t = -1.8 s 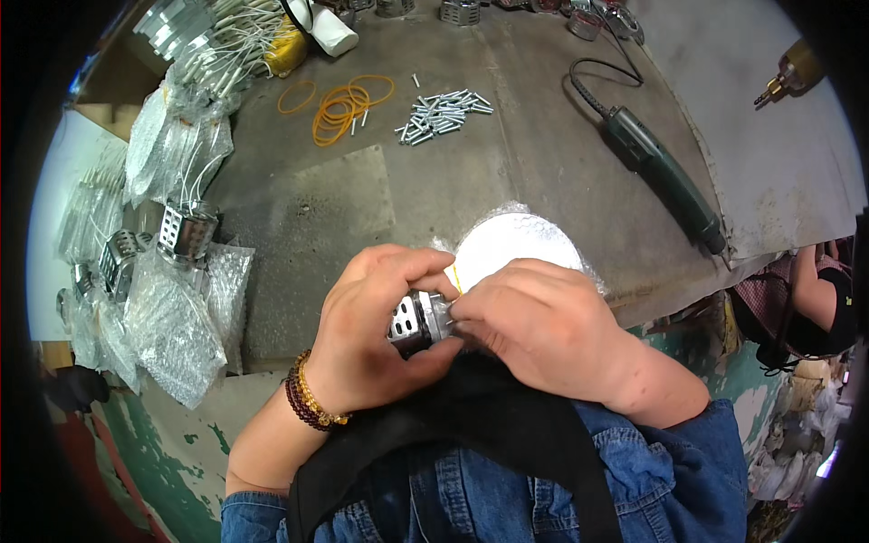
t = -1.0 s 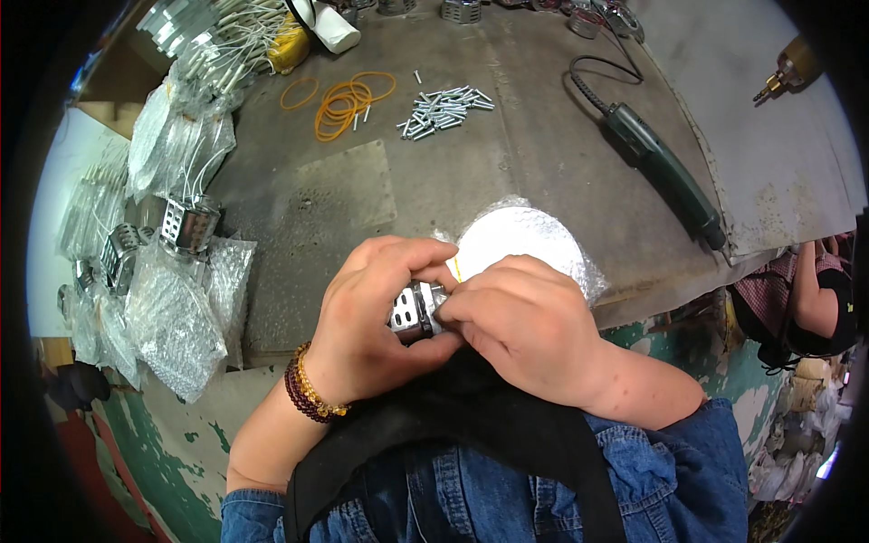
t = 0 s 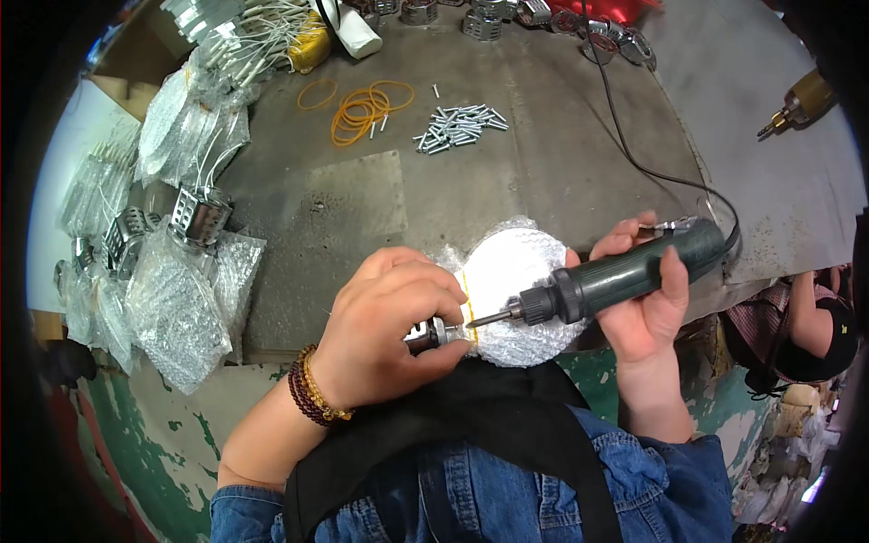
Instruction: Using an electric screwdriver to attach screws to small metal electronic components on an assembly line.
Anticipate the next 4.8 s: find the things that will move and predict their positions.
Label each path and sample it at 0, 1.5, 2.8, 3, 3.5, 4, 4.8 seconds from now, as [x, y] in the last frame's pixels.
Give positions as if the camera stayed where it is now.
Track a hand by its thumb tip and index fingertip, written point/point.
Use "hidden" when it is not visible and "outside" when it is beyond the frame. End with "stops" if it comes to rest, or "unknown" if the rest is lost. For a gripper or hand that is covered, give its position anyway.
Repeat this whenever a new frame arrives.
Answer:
dark green electric screwdriver: [618, 276] [602, 276] [670, 166] [664, 179] stops
bubble-wrapped heating disc with metal cap: [502, 296] [501, 297] [496, 305] [465, 277] [468, 269] [458, 276] [473, 260]
left hand: [453, 339]/[451, 320] [452, 335]/[449, 271] [386, 333]/[387, 299] [364, 279]/[394, 306] [391, 306]/[384, 268] [405, 299]/[400, 218] [411, 307]/[374, 205]
right hand: [676, 260]/[654, 217] [666, 265]/[652, 223] [652, 158]/[663, 116] [508, 145]/[513, 128] [498, 129]/[500, 119] [434, 258]/[424, 242] [417, 280]/[404, 264]

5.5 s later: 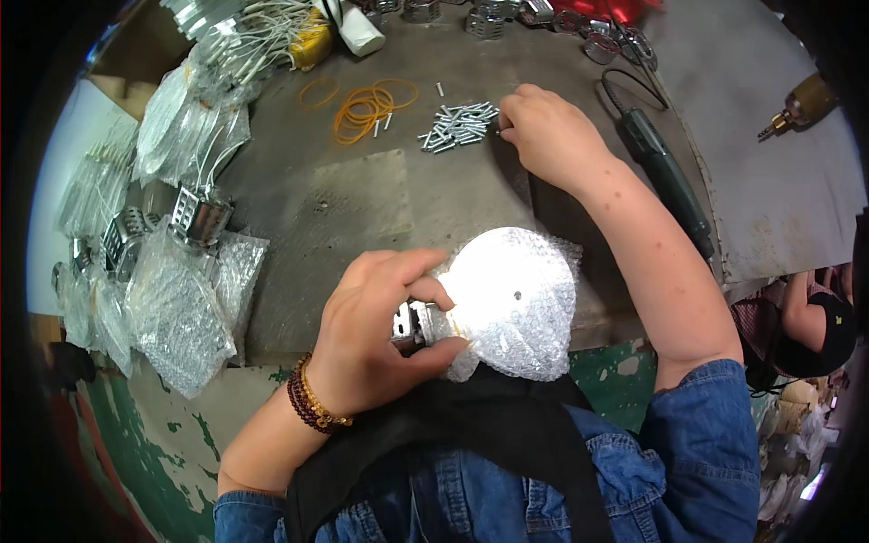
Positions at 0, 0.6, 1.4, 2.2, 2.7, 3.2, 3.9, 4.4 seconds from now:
dark green electric screwdriver: [669, 179] [669, 179] [669, 179] [621, 276] [604, 283] [595, 290] [593, 292] [617, 285]
bubble-wrapped heating disc with metal cap: [500, 305] [488, 293] [488, 304] [494, 305] stops
left hand: [443, 338]/[438, 257] [438, 345]/[434, 247] [445, 346]/[434, 326] [453, 348]/[434, 324] [448, 348]/[433, 324] [445, 342]/[435, 301] stops
right hand: [512, 130]/[506, 117] [482, 326]/[485, 314] [536, 290]/[531, 266] [701, 249]/[669, 212] [665, 262]/[645, 230] [659, 277]/[640, 240] [647, 287]/[636, 243] [721, 345]/[715, 232]

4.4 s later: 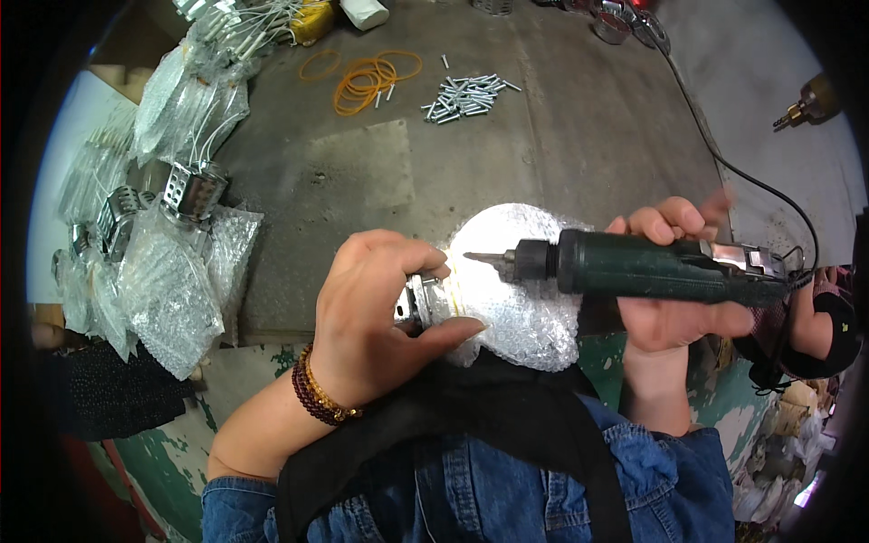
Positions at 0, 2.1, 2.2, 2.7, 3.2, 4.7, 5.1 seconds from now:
dark green electric screwdriver: [638, 267] [602, 257] [603, 256] [731, 281] [606, 250] [597, 275] [592, 275]
bubble-wrapped heating disc with metal cap: [502, 288] [501, 284] [502, 285] [500, 257] [475, 284] stops
left hand: [455, 316]/[441, 269] [462, 317]/[447, 240] [459, 320]/[447, 242] [374, 336]/[372, 253] [402, 331]/[402, 281] [414, 334]/[414, 299] [409, 336]/[408, 307]
right hand: [742, 342]/[743, 218] [686, 261]/[665, 208] [689, 273]/[667, 209] [808, 323]/[808, 245] [704, 243]/[673, 195] [694, 277]/[666, 209] [686, 276]/[658, 214]

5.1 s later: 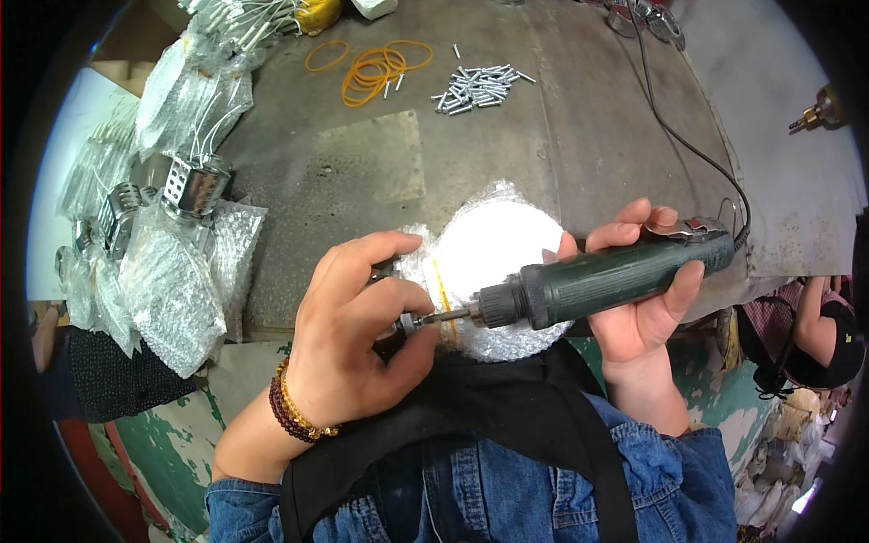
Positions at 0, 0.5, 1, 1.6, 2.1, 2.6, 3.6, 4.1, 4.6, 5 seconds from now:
dark green electric screwdriver: [608, 278] [606, 277] [617, 280] [690, 213] [721, 179] stops
bubble-wrapped heating disc with metal cap: [489, 277] [489, 277] [489, 279] [492, 284] [440, 255] [372, 254] [366, 241] [326, 211] [342, 223] [342, 223]
bubble-wrapped heating disc with white wires: [198, 105] [198, 105] [198, 105] [198, 105] [198, 105] [198, 105] [152, 46] [611, 277] [602, 270] [602, 270]
perforated metal cap: hidden hidden hidden [629, 22] [629, 22] [629, 22] [629, 22] [629, 22] [616, 26] [482, 73]
left hand: [418, 336]/[418, 307] [434, 344]/[415, 306] [441, 346]/[425, 284] [338, 344]/[331, 317] [317, 378]/[312, 377] [415, 350]/[426, 310] [392, 337]/[400, 293] [437, 341]/[467, 299] [424, 301]/[429, 289] [396, 297]/[346, 212]
right hand: [702, 282]/[676, 217] [694, 275]/[671, 223] [714, 296]/[697, 227] [628, 208]/[652, 126] [376, 254]/[376, 141] [347, 104]/[349, 58] unknown

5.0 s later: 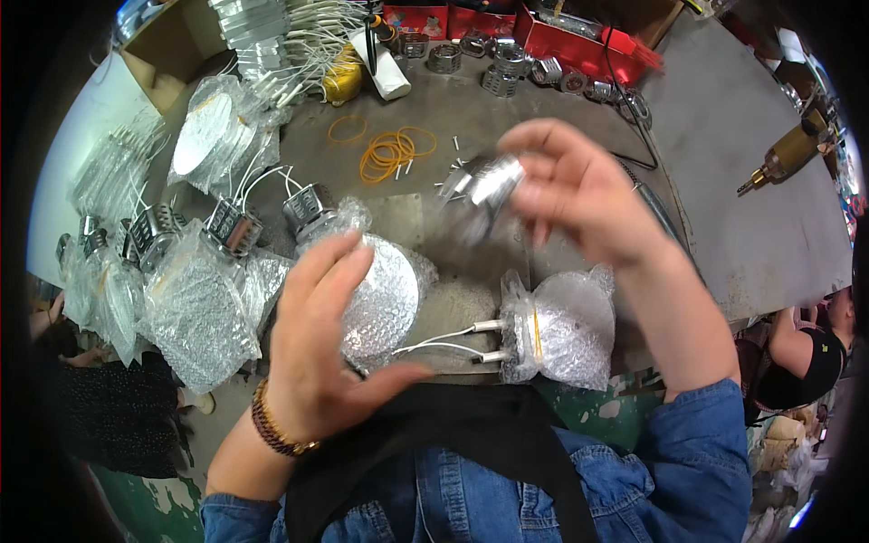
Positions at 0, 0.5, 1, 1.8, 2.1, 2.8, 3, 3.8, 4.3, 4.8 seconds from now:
bubble-wrapped heating disc with white wires: [563, 329] [571, 315] [569, 326] [574, 322] [576, 314] [567, 330] [560, 325] [567, 316] stops
perforated metal cap: [486, 185] [349, 363] [411, 354] [481, 348] [490, 348] [495, 345] [488, 336] [493, 339] [498, 347] [506, 350]
small silver screw: hidden hidden hidden [525, 176] [525, 176] hidden hidden [519, 350] hidden hidden
left hand: [408, 342]/[385, 276] [385, 395]/[360, 325] [406, 370]/[412, 305] [435, 363]/[445, 321] [414, 358]/[413, 346] [496, 365]/[512, 312] [495, 350]/[493, 283] [510, 412]/[526, 407] [499, 365]/[514, 306] [512, 363]/[531, 304]
right hand: [519, 199]/[495, 146] [460, 353]/[442, 336] [448, 357]/[449, 347] [478, 369]/[463, 311] [499, 373]/[492, 322] [537, 193]/[522, 173] [545, 331]/[535, 314] [526, 348]/[524, 339] [521, 334]/[522, 326] [530, 337]/[532, 328]

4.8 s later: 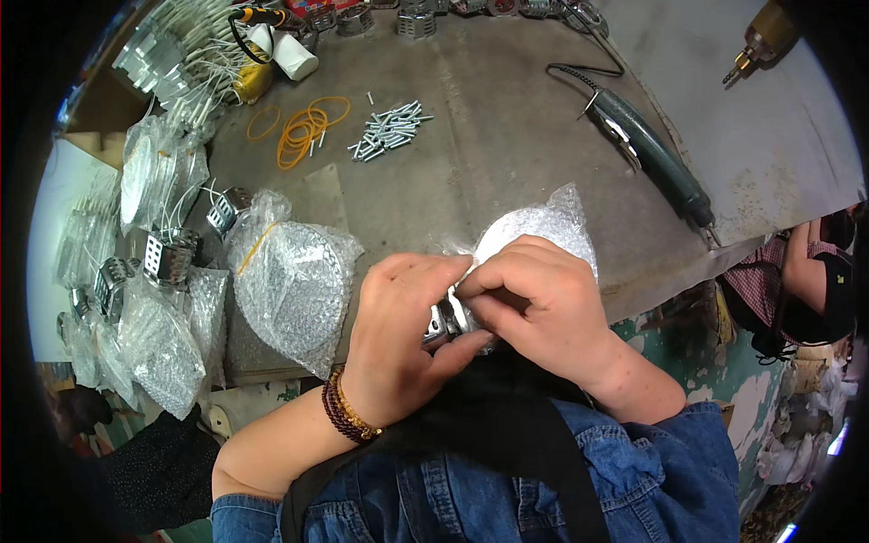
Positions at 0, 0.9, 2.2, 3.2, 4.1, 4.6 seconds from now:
dark green electric screwdriver: [653, 157] [653, 157] [653, 157] [673, 243] [595, 274] [589, 276]
bubble-wrapped heating disc with white wires: [530, 265] [477, 290] [491, 266] [495, 288] stops
perforated metal cap: [437, 323] [385, 331] [409, 322] [404, 337] stops
left hand: [469, 332]/[462, 261] [427, 339]/[409, 284] [435, 338]/[434, 315] [442, 338]/[431, 319] [445, 341]/[426, 313] [448, 337]/[426, 305]
right hand: [478, 298]/[473, 289] [421, 202]/[400, 181] [465, 340]/[447, 322] [766, 248]/[729, 173] [663, 259]/[643, 229] [658, 262]/[638, 231]

